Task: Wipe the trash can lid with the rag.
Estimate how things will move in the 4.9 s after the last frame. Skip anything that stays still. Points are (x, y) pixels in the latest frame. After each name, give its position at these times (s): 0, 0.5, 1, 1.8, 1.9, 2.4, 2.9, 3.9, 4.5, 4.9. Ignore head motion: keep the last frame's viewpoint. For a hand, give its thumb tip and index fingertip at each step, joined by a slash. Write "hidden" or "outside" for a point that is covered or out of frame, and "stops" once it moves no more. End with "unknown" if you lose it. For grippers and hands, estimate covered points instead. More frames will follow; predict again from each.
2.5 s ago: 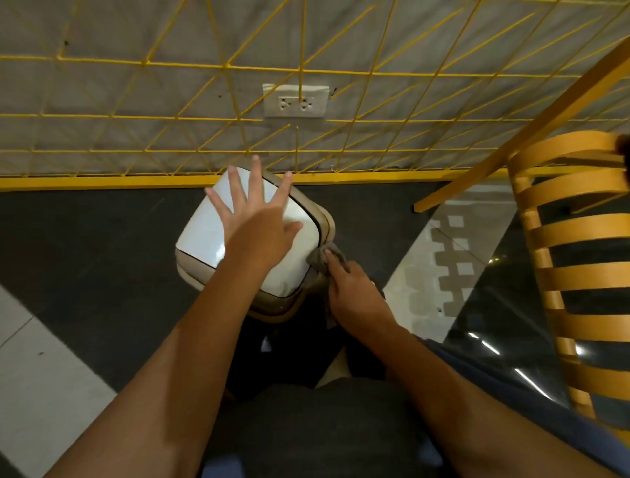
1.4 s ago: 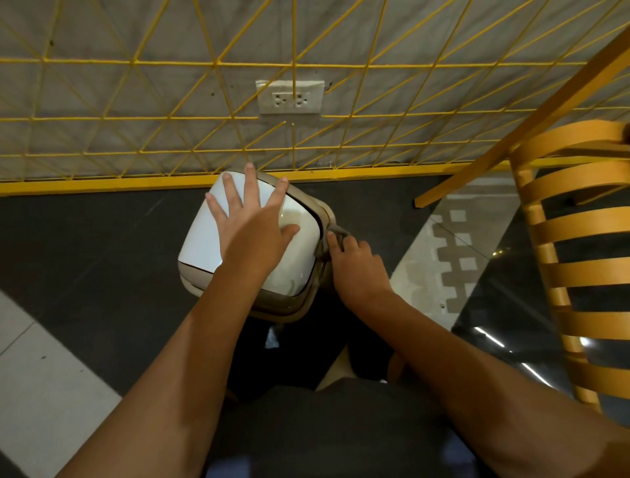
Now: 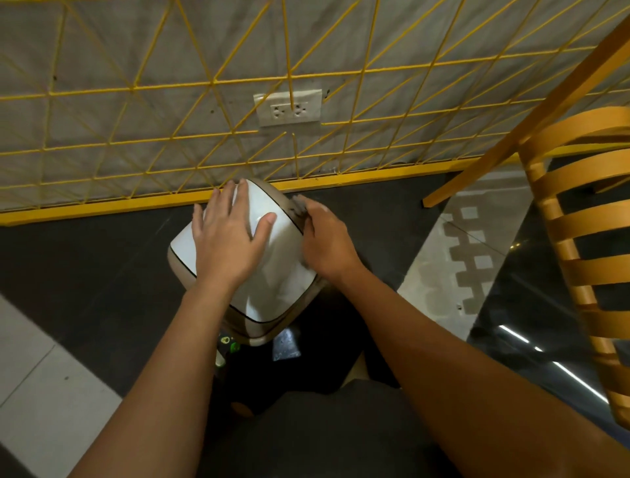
small beige trash can with white lid: (251, 261) (250, 261) (252, 260) (225, 274) (225, 274) (252, 263) (257, 264) (249, 267) (264, 283) (266, 284)
gray rag: (299, 207) (300, 202) (271, 175) (230, 210) (195, 215) (175, 267) (181, 234) (191, 282) (208, 228) (199, 255)
left hand: (269, 210)/(240, 174) (269, 209)/(240, 176) (271, 208)/(240, 176) (250, 191)/(223, 172) (198, 205)/(176, 184) (170, 265)/(177, 260) (176, 240)/(157, 227) (190, 284)/(171, 276) (209, 228)/(224, 230) (200, 254)/(215, 248)
right hand: (308, 218)/(297, 193) (304, 209)/(298, 202) (276, 179)/(273, 177) (258, 190)/(212, 201) (234, 190)/(180, 212) (214, 243)/(206, 204) (213, 246)/(204, 208) (213, 246)/(204, 208) (236, 266)/(209, 238) (237, 267)/(219, 214)

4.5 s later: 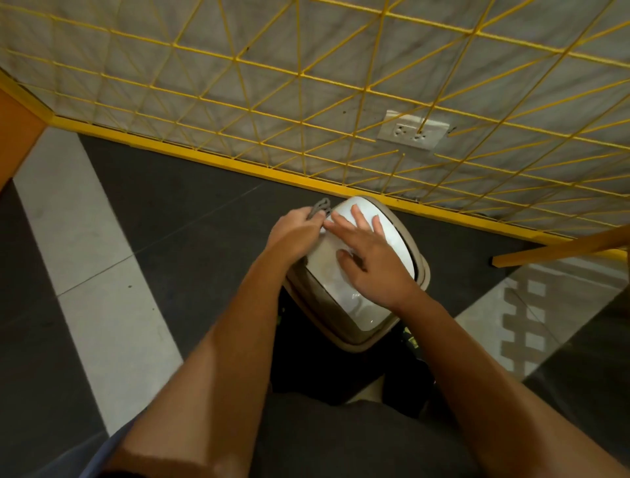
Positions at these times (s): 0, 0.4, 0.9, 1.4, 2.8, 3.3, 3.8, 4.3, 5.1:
small beige trash can with white lid: (354, 273) (356, 274) (356, 275) (362, 279) (366, 249) (369, 248) (369, 246) (367, 244) (363, 242)
gray rag: (319, 209) (306, 228) (318, 216) (385, 234) (424, 288) (427, 281) (414, 258) (421, 232) (418, 221)
left hand: (323, 210)/(328, 215) (310, 227)/(318, 227) (322, 218)/(329, 218) (375, 190)/(409, 197) (380, 212)/(362, 178) (400, 266)/(414, 204) (397, 264)/(414, 204) (398, 263)/(415, 203) (386, 272)/(405, 213)
right hand: (339, 249)/(322, 217) (335, 251)/(339, 201) (336, 252)/(341, 200) (367, 221)/(383, 186) (406, 270)/(410, 268) (431, 259)/(425, 253) (412, 244)/(405, 244) (413, 231)/(410, 234) (412, 220)/(414, 225)

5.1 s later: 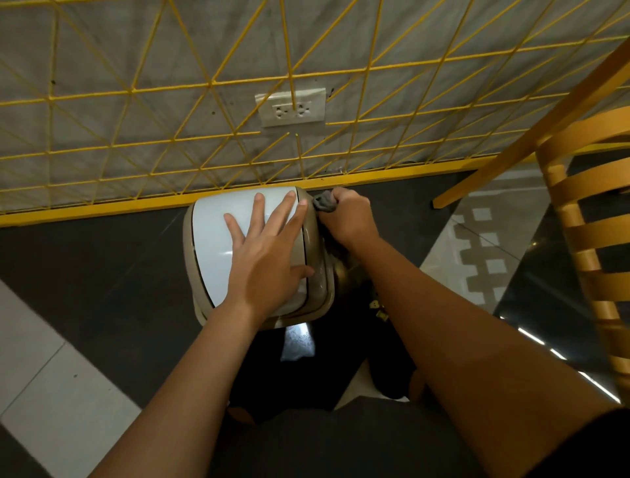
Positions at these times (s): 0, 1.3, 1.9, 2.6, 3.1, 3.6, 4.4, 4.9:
small beige trash can with white lid: (259, 256) (255, 261) (252, 263) stops
gray rag: (325, 203) (337, 284) (341, 290) (328, 310) (302, 329) (305, 331) (302, 335) (319, 325)
left hand: (304, 273)/(299, 205) (313, 264)/(302, 192) stops
right hand: (318, 206)/(324, 209) (348, 294)/(333, 276) (335, 287)/(336, 284) (333, 322)/(327, 301) (314, 350)/(304, 326) (313, 332)/(307, 325) (308, 331)/(303, 328) (320, 322)/(317, 316)

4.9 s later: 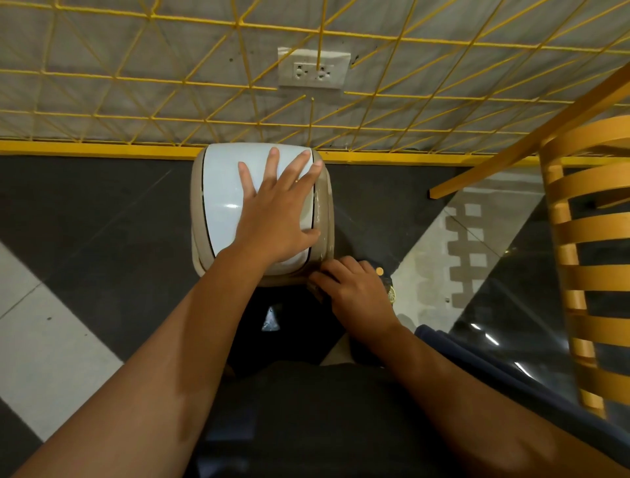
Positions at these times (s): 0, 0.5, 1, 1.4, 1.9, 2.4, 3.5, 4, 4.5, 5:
gray rag: (317, 286) (320, 282) (295, 293) (327, 281) (338, 288) (340, 245) (326, 207) (327, 169) (329, 184) (317, 244)
left hand: (324, 222)/(320, 152) (324, 222)/(320, 152) (323, 223)/(321, 153) (325, 222)/(322, 151) (322, 224)/(321, 152) (319, 226)/(319, 152) (301, 230)/(312, 146) (306, 234)/(314, 148) (308, 232)/(316, 145) (315, 213)/(318, 165)
right hand: (320, 282)/(315, 278) (326, 285)/(321, 278) (307, 294)/(296, 288) (330, 284)/(321, 273) (326, 261)/(334, 260) (335, 222)/(335, 220) (323, 217)/(325, 195) (329, 165)/(324, 163) (326, 165)/(320, 167) (324, 226)/(312, 224)

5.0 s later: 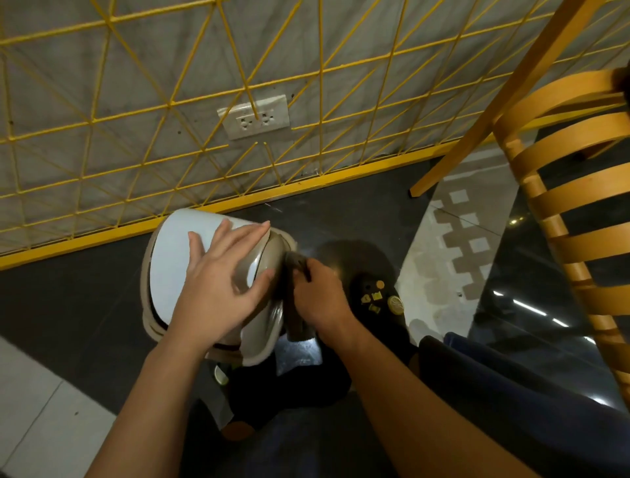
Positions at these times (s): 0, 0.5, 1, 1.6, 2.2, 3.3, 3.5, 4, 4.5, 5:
small beige trash can with white lid: (217, 286) (219, 289) (214, 287) (253, 261) (249, 260) (242, 268) (240, 267) (236, 267) (234, 263) (230, 264)
gray rag: (294, 286) (292, 299) (286, 292) (311, 316) (316, 244) (300, 281) (293, 245) (292, 263) (277, 193) (294, 235)
left hand: (274, 264)/(267, 215) (271, 241)/(261, 228) (265, 233)/(257, 223) (303, 240)/(301, 209) (297, 238)/(282, 209) (272, 257)/(252, 217) (272, 257)/(253, 217) (269, 256)/(250, 217) (266, 251)/(248, 214) (267, 250)/(250, 215)
right hand: (296, 267)/(285, 267) (296, 272)/(285, 276) (293, 265)/(285, 266) (325, 287)/(313, 281) (319, 234)/(315, 239) (298, 282)/(293, 269) (294, 252)/(293, 233) (296, 278)/(290, 247) (279, 196)/(279, 188) (298, 239)/(294, 242)

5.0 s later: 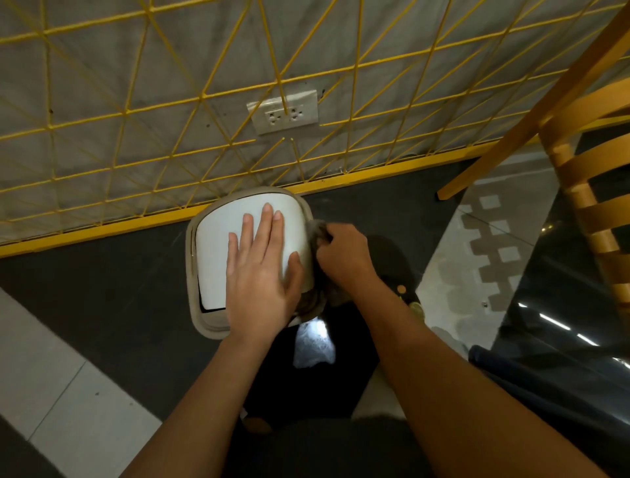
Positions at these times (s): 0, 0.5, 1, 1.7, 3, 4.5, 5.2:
small beige trash can with white lid: (254, 261) (253, 261) (252, 262) (250, 264) (249, 278) (259, 280) (240, 270)
gray rag: (319, 235) (310, 200) (314, 216) (327, 285) (365, 313) (337, 303) (311, 278)
left hand: (293, 250)/(276, 213) (290, 253)/(275, 211) (292, 254)/(276, 211) (294, 254)/(277, 216) (307, 238)/(286, 193) (318, 286)/(294, 222) (295, 272)/(286, 225)
right hand: (323, 240)/(318, 242) (312, 202)/(315, 193) (312, 205)/(313, 212) (336, 285)/(327, 279) (375, 290)/(364, 284) (342, 290)/(333, 284) (315, 258)/(315, 256)

